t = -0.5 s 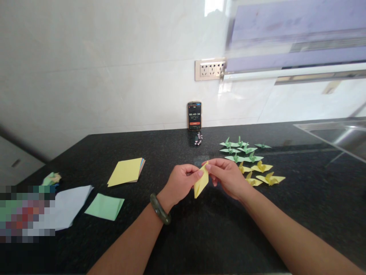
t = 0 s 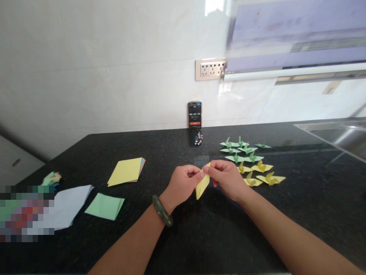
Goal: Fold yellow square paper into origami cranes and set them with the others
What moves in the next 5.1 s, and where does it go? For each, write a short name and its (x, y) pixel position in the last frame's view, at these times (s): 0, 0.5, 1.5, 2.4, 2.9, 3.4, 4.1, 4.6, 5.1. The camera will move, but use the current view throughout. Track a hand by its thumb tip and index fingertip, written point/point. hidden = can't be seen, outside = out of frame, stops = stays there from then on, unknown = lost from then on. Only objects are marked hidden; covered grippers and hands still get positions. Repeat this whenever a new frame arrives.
folded yellow origami paper: (202, 183) (204, 181) (204, 175) (205, 168) (204, 168) (200, 167) (198, 171) (198, 161) (199, 165)
left hand: (206, 173)/(204, 180) (206, 174)/(206, 180) (211, 183)/(211, 170) (209, 175)/(208, 177) (208, 175)/(208, 178) (198, 164)/(194, 171) (198, 165)/(191, 174) (203, 164)/(207, 167) (206, 168)/(208, 169)
right hand: (204, 167)/(209, 176) (213, 156)/(209, 170) (206, 164)/(209, 170) (204, 167)/(211, 173) (207, 164)/(207, 172) (212, 164)/(206, 171) (199, 174)/(204, 181) (206, 171)/(199, 170) (205, 168)/(207, 157)

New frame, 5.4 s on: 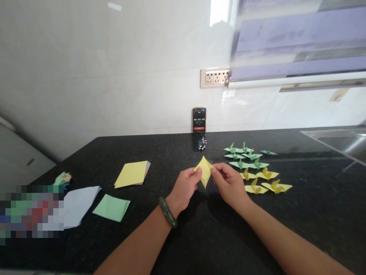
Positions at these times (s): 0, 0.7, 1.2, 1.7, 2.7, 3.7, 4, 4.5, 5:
folded yellow origami paper: (204, 170) (207, 169) (206, 168) (207, 169) (202, 168) (202, 165) (202, 170) (209, 180) (210, 182)
left hand: (204, 168)/(208, 176) (203, 167)/(211, 170) (204, 169)/(212, 169) (206, 170)/(212, 171) (208, 173)/(209, 169) (198, 164)/(204, 167) (199, 165)/(205, 170) (207, 170)/(210, 180) (210, 173)/(213, 182)
right hand: (213, 170)/(210, 172) (215, 166)/(215, 165) (214, 169)/(210, 167) (213, 169)/(213, 171) (210, 177)/(203, 172) (205, 184)/(196, 178) (208, 178)/(205, 179) (209, 170)/(209, 173) (211, 168)/(212, 173)

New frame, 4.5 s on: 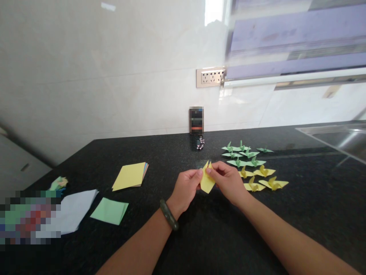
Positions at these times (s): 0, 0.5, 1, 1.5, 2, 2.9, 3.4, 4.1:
folded yellow origami paper: (207, 180) (208, 181) (208, 183) (205, 187) (203, 170) (201, 172) (201, 175) (199, 177)
left hand: (204, 170)/(208, 180) (208, 173)/(211, 182) (207, 174)/(208, 184) (208, 176)/(207, 184) (211, 181)/(198, 159) (206, 173)/(207, 171) (202, 170)/(204, 177) (201, 167)/(202, 177)
right hand: (207, 170)/(206, 173) (208, 168)/(209, 173) (210, 167)/(208, 168) (206, 174)/(206, 175) (210, 166)/(213, 169) (202, 176)/(208, 180) (205, 171)/(204, 173) (202, 175)/(199, 172)

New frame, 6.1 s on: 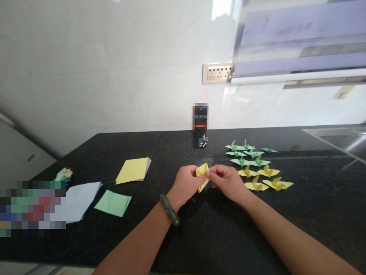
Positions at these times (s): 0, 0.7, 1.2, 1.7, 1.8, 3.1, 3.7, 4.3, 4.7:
folded yellow origami paper: (202, 175) (204, 177) (205, 177) (205, 179) (206, 179) (208, 169) (208, 172) (211, 175) (208, 173)
left hand: (209, 175)/(205, 178) (205, 177)/(202, 183) (204, 180)/(202, 185) (206, 180)/(203, 185) (206, 181)/(203, 185) (204, 162)/(208, 170) (205, 165)/(211, 170) (210, 172)/(214, 176) (201, 161)/(209, 171)
right hand: (205, 174)/(206, 178) (208, 172)/(213, 181) (210, 169)/(212, 181) (207, 173)/(213, 179) (208, 173)/(213, 180) (209, 168)/(212, 173) (209, 168)/(212, 172) (208, 169)/(215, 175) (208, 168)/(212, 174)

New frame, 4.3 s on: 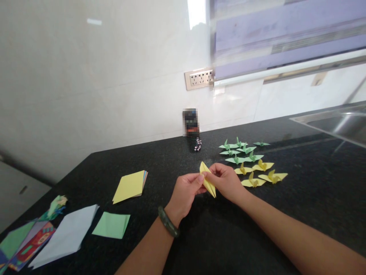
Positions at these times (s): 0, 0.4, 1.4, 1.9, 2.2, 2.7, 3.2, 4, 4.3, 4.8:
folded yellow origami paper: (207, 180) (203, 178) (206, 187) (205, 188) (205, 187) (204, 188) (205, 189) stops
left hand: (205, 176)/(210, 180) (194, 167)/(205, 175) (204, 176)/(208, 182) (205, 176)/(208, 182) (205, 175)/(208, 182) (205, 176)/(207, 184) (204, 176)/(205, 186) (205, 177)/(206, 186) stops
right hand: (203, 174)/(211, 178) (203, 173)/(207, 178) (204, 174)/(203, 171) (208, 167)/(204, 174) (207, 170)/(201, 174) (207, 169)/(203, 171) (209, 168)/(209, 175) (207, 171)/(204, 175) (208, 170)/(204, 176) (205, 174)/(207, 180)

